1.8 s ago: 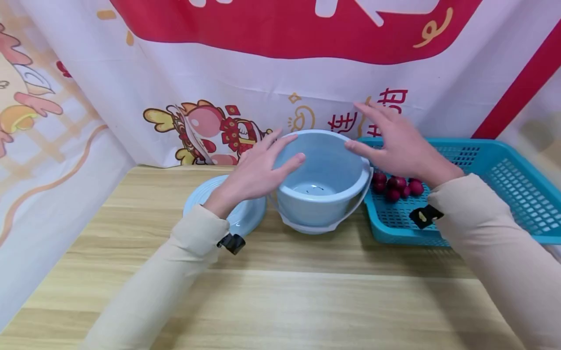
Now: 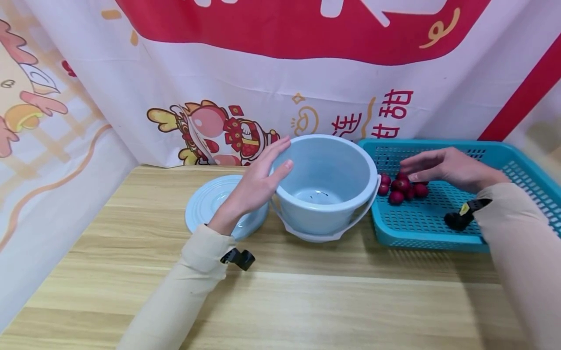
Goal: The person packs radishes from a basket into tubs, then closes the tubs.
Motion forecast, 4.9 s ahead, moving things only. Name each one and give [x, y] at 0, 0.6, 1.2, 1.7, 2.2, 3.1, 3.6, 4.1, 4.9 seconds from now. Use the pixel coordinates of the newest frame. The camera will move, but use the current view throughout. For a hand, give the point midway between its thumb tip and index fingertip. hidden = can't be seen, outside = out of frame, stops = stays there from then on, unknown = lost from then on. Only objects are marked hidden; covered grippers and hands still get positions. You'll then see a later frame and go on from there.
red radish: [401, 185] [400, 186] [400, 184] [403, 175] [399, 164] [370, 133] [340, 137] [325, 146] [324, 153]
right hand: [398, 171] [396, 179] [396, 180] [396, 171] [394, 161] [369, 130] [339, 135] [323, 147] [321, 152]

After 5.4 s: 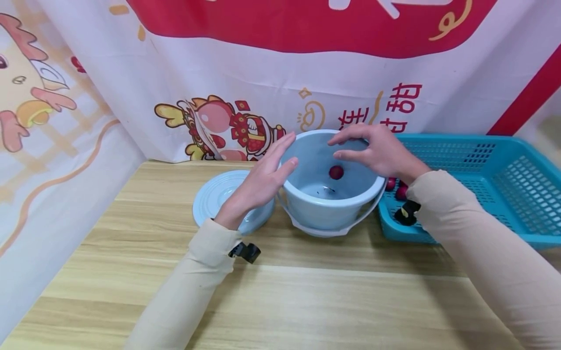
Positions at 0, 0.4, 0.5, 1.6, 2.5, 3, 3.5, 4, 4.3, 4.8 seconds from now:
red radish: [392, 176] [392, 176] [392, 176] [392, 176] [392, 176] [392, 175] [393, 175] [394, 173] [393, 164] [392, 133]
right hand: [328, 151] [328, 149] [329, 148] [385, 150] [387, 167] [386, 171] [385, 172] [386, 171] [387, 160] [387, 129]

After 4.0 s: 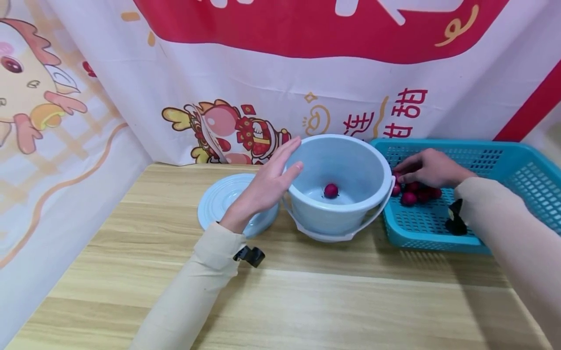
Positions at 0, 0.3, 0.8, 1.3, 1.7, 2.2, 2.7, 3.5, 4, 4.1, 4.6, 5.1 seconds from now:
red radish: [399, 178] [398, 168] [398, 137] [372, 129] [348, 140] [339, 148] [338, 150] [338, 152] [327, 199] hidden hidden hidden
right hand: [391, 175] [393, 164] [393, 133] [368, 128] [344, 140] [337, 149] [336, 152] [335, 153] [335, 155] [336, 155] [340, 147] [390, 135]

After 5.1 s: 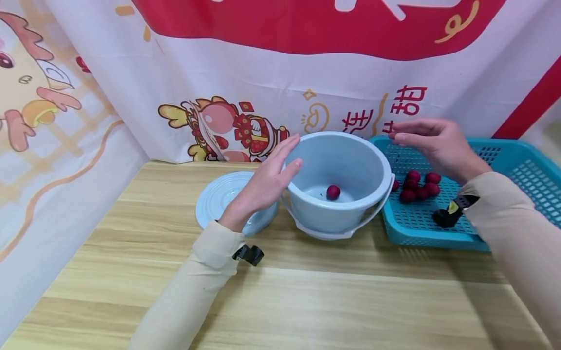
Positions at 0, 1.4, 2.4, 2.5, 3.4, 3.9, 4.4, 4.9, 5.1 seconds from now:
red radish: [395, 185] [396, 185] [397, 174] [397, 168] [401, 139] [385, 130] [358, 135] [343, 143] [340, 147]
right hand: [389, 133] [386, 177] [388, 171] [389, 166] [395, 136] [383, 128] [355, 131] [339, 143] [336, 147]

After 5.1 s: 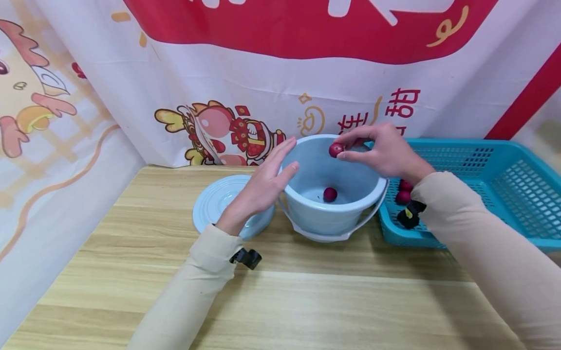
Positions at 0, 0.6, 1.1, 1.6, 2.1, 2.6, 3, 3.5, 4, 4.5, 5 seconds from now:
right hand: [332, 150] [330, 154] [330, 155] [330, 158] [331, 159] [345, 145] [375, 141] [380, 154] [382, 166] [380, 172] [378, 175]

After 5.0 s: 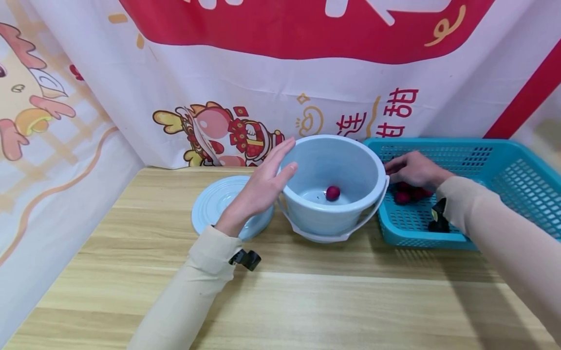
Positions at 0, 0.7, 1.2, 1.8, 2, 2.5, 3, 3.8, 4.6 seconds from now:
red radish: hidden hidden [386, 156] [387, 138] [381, 130] [353, 133] [332, 147] [325, 161] [324, 164]
right hand: [378, 174] [378, 169] [379, 157] [381, 135] [376, 128] [349, 131] [328, 146] [321, 160] [321, 165]

